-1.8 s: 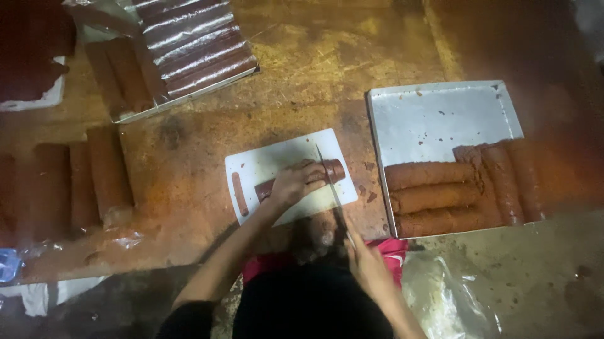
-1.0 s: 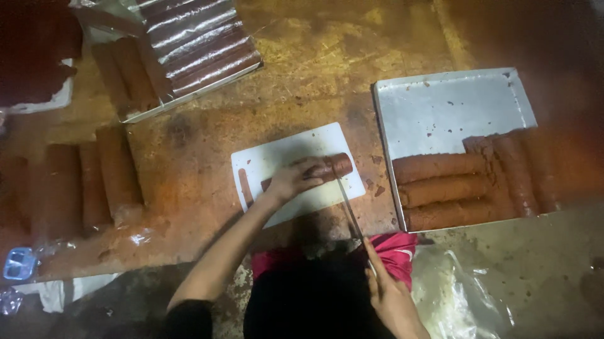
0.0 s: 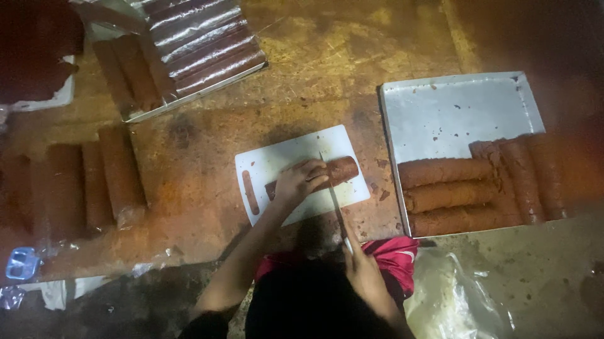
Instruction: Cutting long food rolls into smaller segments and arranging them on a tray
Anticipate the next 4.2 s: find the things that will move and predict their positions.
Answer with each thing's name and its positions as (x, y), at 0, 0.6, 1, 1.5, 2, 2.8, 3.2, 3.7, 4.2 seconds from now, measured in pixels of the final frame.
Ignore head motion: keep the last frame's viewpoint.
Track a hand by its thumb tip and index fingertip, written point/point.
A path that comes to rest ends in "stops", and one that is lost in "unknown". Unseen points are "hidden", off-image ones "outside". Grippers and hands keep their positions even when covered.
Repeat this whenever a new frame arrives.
white-handled kitchen knife: (337, 207) (339, 221) (313, 163) (337, 229) (330, 227) (326, 231) (326, 226) (292, 167) (326, 240)
left hand: (325, 179)/(322, 167) (319, 187)/(319, 175) (319, 184)/(317, 169) (319, 187)/(316, 172) (310, 189)/(309, 177) (308, 187)/(303, 176) (299, 196)/(299, 178) (301, 192)/(299, 177) (298, 201)/(295, 176)
right hand: (345, 252)/(344, 221) (352, 273)/(353, 240) (320, 206)/(319, 176) (353, 285)/(350, 251) (344, 280)/(343, 246) (338, 276)/(338, 246) (347, 281)/(342, 246) (300, 205)/(298, 178) (346, 299)/(339, 260)

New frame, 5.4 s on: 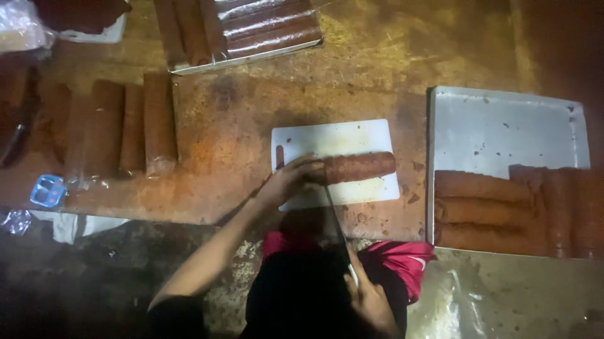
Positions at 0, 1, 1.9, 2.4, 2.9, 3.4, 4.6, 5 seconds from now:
white-handled kitchen knife: (338, 228) (318, 194) (397, 147) (397, 159) stops
brown cake roll: (343, 169) (346, 169) (411, 188) (560, 126) (501, 131) (538, 152) stops
brown cake roll: (160, 121) (160, 121) (160, 121) (160, 121) (160, 121) (160, 121) (316, 180) (325, 185)
clear plastic wrap sheet: (160, 127) (160, 127) (160, 127) (160, 127) (160, 127) (160, 127) (333, 165) (456, 201)
left hand: (314, 186)/(317, 166) (310, 183)/(311, 170) (316, 192)/(311, 162) (401, 108)/(424, 84) (435, 105)/(435, 106) (292, 112)/(296, 82) (333, 195)/(308, 163) (337, 188)/(326, 171)
right hand: (348, 279)/(349, 248) (323, 236)/(326, 213) (381, 193)/(395, 156) (418, 169)/(465, 155) (442, 169)/(447, 166) (385, 201)/(390, 186) (345, 168)/(341, 166) (527, 217)/(516, 195)

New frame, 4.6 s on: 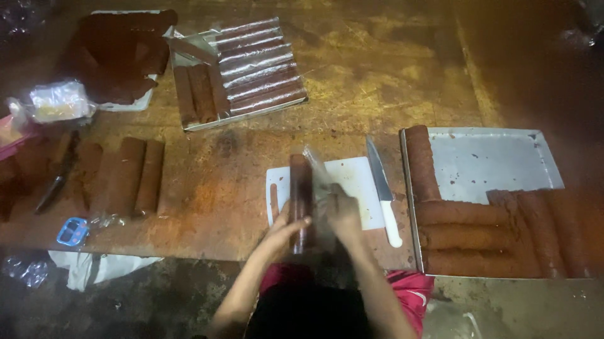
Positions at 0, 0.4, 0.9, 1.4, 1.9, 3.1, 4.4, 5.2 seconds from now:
white-handled kitchen knife: (383, 191) (383, 191) (383, 191) (383, 191) (384, 188) (371, 236) (378, 236) (347, 181)
brown cake roll: (300, 202) (311, 210) (314, 197) (314, 204) (329, 202) (329, 200) (326, 201) (323, 196)
clear plastic wrap sheet: (319, 193) (412, 208) hidden hidden hidden hidden hidden hidden
round brown cake slice: hidden hidden hidden hidden hidden (365, 193) (373, 211) (382, 208)
left hand: (316, 216)/(298, 192) (323, 213)/(315, 200) (325, 211)/(311, 188) (325, 214)/(319, 192) (340, 212)/(337, 188) (357, 204)/(361, 192) (348, 205)/(350, 191) (348, 203)/(350, 198)
right hand: (329, 194)/(326, 193) (485, 223)/(473, 204) unknown

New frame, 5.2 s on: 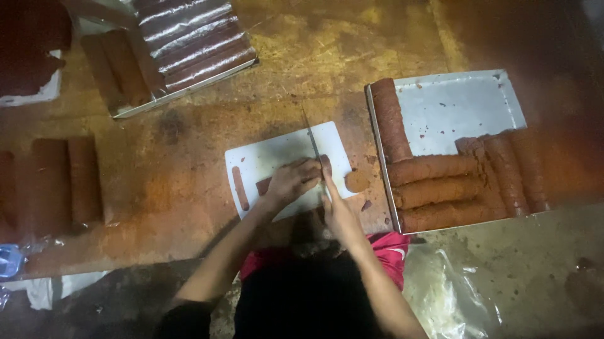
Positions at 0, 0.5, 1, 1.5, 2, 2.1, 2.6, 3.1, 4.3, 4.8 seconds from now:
white-handled kitchen knife: (317, 155) (336, 223) (331, 213) (315, 184) (335, 228) (329, 222) (303, 166) (325, 230) (314, 230) (312, 227)
left hand: (321, 180)/(322, 174) (321, 184)/(320, 168) (313, 184)/(312, 172) (313, 182)/(311, 169) (304, 191)/(304, 173) (305, 188)/(305, 175) (306, 186)/(305, 173) (305, 191)/(303, 173) (298, 189)/(297, 175) (290, 194)/(289, 181)
right hand: (322, 201)/(321, 174) (348, 272)/(349, 243) (343, 269)/(342, 237) (320, 226)/(321, 196) (349, 285)/(348, 250) (343, 281)/(342, 247) (311, 216)/(310, 185) (339, 288)/(339, 254) (324, 279)/(326, 246) (327, 286)/(327, 250)

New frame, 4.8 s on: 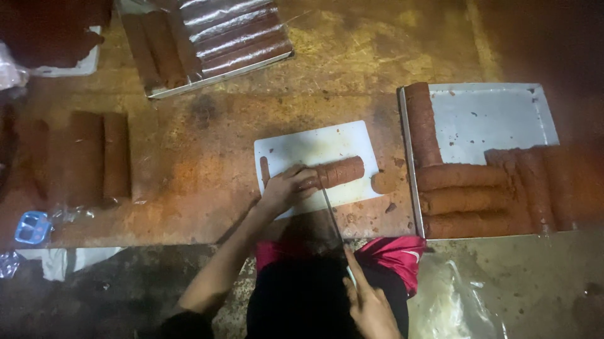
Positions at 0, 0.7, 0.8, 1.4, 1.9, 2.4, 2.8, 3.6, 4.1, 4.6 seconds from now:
white-handled kitchen knife: (335, 224) (320, 209) (329, 230) (326, 228) (310, 208) (323, 234) (292, 180) (407, 218) (394, 186) (396, 181)
round brown cake slice: (384, 182) (384, 182) (384, 182) (384, 182) (384, 182) (384, 182) (384, 182) (384, 182) (372, 171) (365, 168)
left hand: (314, 190)/(314, 176) (312, 187)/(312, 175) (313, 188)/(312, 174) (302, 194)/(304, 181) (303, 190)/(301, 174) (295, 198)/(297, 186) (292, 199)/(294, 185) (348, 204)/(355, 155) (374, 181)/(372, 155) (355, 178)/(349, 162)
right hand: (347, 283)/(348, 248) (326, 255)/(329, 227) (336, 279)/(338, 250) (338, 283)/(338, 246) (316, 248)/(317, 220) (338, 287)/(337, 252) (302, 222)/(301, 194) (394, 269)/(411, 242) (385, 231)/(396, 211) (367, 182)/(373, 158)

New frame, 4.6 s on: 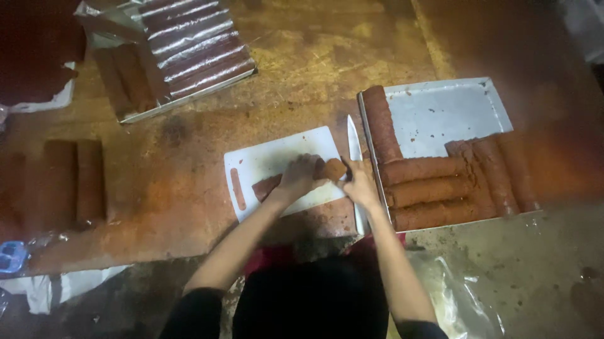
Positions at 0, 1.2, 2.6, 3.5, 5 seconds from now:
brown cake roll: (294, 180) (370, 140) (401, 127) stops
brown cake roll: (90, 182) (90, 182) (88, 182) (213, 173) (296, 172)
left hand: (325, 180)/(319, 166) (361, 106)/(350, 101) (97, 187)/(80, 176) (227, 194)/(209, 177) (305, 186)/(294, 161)
right hand: (338, 183)/(341, 160) (374, 163)/(412, 139) (343, 257)/(341, 244) (281, 183)/(280, 184) unknown

